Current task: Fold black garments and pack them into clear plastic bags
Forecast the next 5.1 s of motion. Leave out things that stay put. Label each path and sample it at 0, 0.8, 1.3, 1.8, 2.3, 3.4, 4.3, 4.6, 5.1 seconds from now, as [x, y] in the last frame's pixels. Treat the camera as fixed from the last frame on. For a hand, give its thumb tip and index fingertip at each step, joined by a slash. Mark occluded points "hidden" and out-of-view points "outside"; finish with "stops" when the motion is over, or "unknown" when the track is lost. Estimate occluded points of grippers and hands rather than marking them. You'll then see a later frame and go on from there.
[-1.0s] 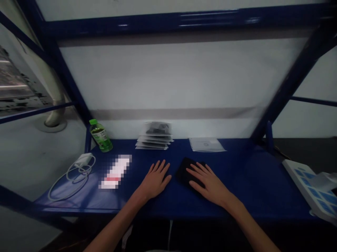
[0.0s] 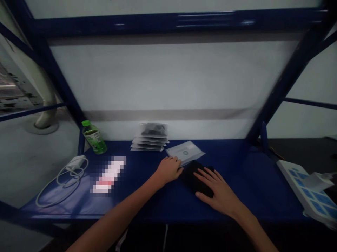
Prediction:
black garment: [197, 178] [197, 180] [190, 181] [188, 178] [187, 170] [181, 163] [178, 161] [179, 163] [178, 158]
clear plastic bag with logo: [185, 153] [180, 157] [183, 156] [181, 156] [177, 154] [175, 154] [172, 153] [175, 154] [175, 155]
left hand: [183, 168]/[181, 166] [172, 169]/[175, 167] [173, 171]/[181, 165] [174, 171]/[180, 168] [173, 170]/[176, 165] [172, 170]/[174, 164] [169, 169]/[173, 164] stops
right hand: [198, 194]/[194, 174] [199, 192]/[190, 179] [195, 197]/[185, 184] [190, 193]/[181, 172] [190, 184]/[181, 166] [179, 169]/[181, 156] [173, 161]/[181, 156] [180, 173]/[179, 161] [178, 162]/[179, 159]

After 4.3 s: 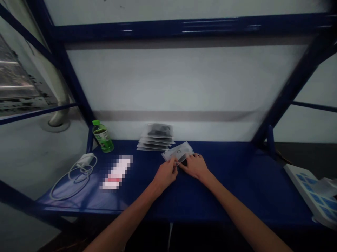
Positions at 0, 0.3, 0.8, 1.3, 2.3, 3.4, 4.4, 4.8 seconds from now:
left hand: [174, 169]/[178, 164] [174, 170]/[178, 163] [174, 171]/[179, 164] [175, 171]/[180, 165] [174, 171]/[179, 163] [172, 171]/[178, 163] [170, 164]/[170, 163] [170, 167]/[166, 162]
right hand: [178, 162]/[186, 157] [185, 173]/[184, 161] [183, 162]/[183, 159] [189, 168]/[185, 162] [191, 167]/[187, 162] [189, 171]/[186, 165] [186, 172]/[182, 164] [176, 173]/[174, 171]

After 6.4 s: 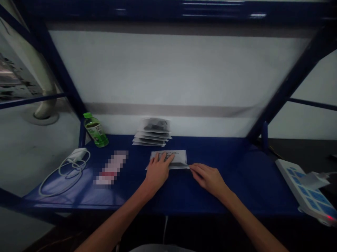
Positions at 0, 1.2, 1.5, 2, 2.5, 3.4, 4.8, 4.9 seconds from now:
clear plastic bag with logo: [168, 160] [162, 129] [166, 150] [166, 154] [168, 151] [181, 141] stops
left hand: [166, 168]/[174, 155] [159, 147]/[160, 140] [164, 158]/[166, 154] [167, 182]/[168, 170] [163, 164]/[172, 152] [180, 151]/[183, 142] unknown
right hand: [195, 171]/[190, 167] [192, 171]/[187, 168] [191, 171]/[188, 164] [188, 179]/[187, 163] [188, 179]/[187, 164] [191, 178]/[188, 169] unknown

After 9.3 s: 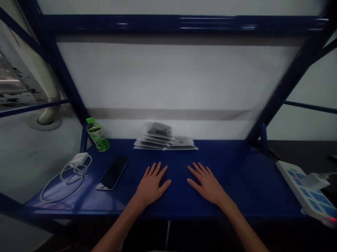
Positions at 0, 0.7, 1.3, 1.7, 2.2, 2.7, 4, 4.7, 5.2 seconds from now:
clear plastic bag with logo: [181, 143] [181, 143] [181, 143] [181, 143] [181, 143] [183, 153] [183, 163] [180, 162] [182, 159]

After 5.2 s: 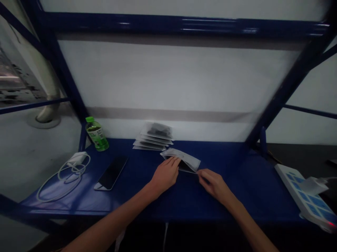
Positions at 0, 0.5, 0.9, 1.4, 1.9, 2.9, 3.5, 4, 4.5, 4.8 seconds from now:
black garment: [184, 165] [185, 169] [186, 172] [172, 194] [174, 191] [181, 179] [192, 171] [183, 172] stops
clear plastic bag with logo: [181, 160] [190, 157] [183, 159] [196, 154] [198, 150] [202, 147] stops
left hand: [178, 167]/[183, 160] [185, 164]/[189, 157] [181, 179]/[184, 171] [156, 209]/[170, 195] [161, 207]/[173, 192] [173, 184]/[181, 178] [184, 168]/[186, 172] [166, 179]/[160, 186] [181, 170]/[181, 168] [162, 160]/[161, 162]
right hand: [200, 176]/[196, 178] [201, 176]/[197, 178] [201, 175]/[199, 177] [211, 170]/[207, 169] [199, 161]/[202, 162] [206, 159]/[203, 154] [204, 176]/[202, 163] [205, 180]/[198, 172] [208, 179]/[202, 171] [208, 179]/[202, 170]

